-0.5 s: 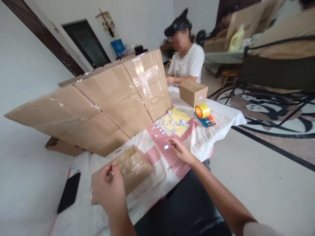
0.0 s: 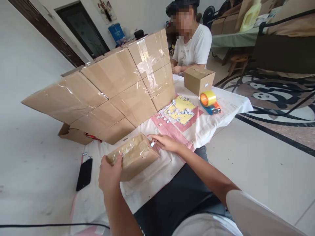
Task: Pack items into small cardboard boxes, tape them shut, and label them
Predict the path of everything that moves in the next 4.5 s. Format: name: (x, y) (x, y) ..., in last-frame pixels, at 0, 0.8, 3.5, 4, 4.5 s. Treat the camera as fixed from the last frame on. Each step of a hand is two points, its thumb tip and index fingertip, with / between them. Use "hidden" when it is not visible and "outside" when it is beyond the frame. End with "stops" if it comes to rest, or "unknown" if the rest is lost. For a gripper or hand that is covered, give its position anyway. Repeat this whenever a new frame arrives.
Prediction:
taped small cardboard box: (132, 157) (134, 157) (242, 84) (193, 93) (150, 101)
right hand: (155, 143)/(147, 137) (157, 151)/(148, 144) (243, 104)/(273, 79) unknown

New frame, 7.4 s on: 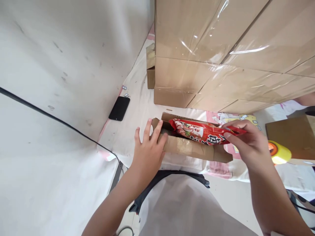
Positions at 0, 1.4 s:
red snack packet: (204, 132) (192, 142)
left hand: (166, 147)/(172, 137) (174, 160)/(173, 140)
right hand: (224, 132)/(228, 131) (224, 154)/(210, 141)

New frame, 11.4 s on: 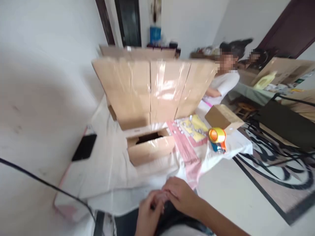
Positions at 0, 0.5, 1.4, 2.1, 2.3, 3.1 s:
strip of clear tape: (161, 195) (169, 203) (154, 145) (146, 141) (152, 145) (152, 145)
left hand: (164, 198)/(164, 199) (159, 196)/(157, 204) (136, 151)/(132, 139) (138, 153)/(139, 146) (138, 153)/(139, 147) (150, 143)/(148, 136)
right hand: (165, 194)/(163, 198) (174, 184)/(168, 187) (148, 142)/(144, 141) (139, 137)/(135, 128) (143, 130)/(143, 115) (197, 126)/(195, 124)

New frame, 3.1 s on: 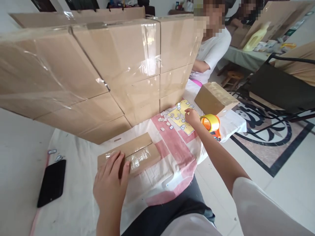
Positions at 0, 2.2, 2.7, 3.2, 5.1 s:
small cardboard box with notched flaps: (130, 157) hidden hidden (132, 155) (138, 145)
right hand: (186, 114)/(184, 112) (190, 122)/(188, 122) (193, 119)/(190, 119) (181, 125)/(180, 131) (160, 146)/(157, 145)

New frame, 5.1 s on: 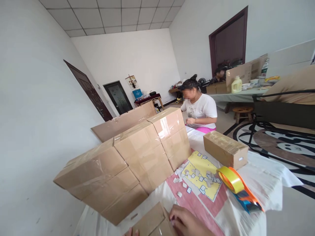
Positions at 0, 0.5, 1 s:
small cardboard box with notched flaps: (154, 224) (152, 233) outside

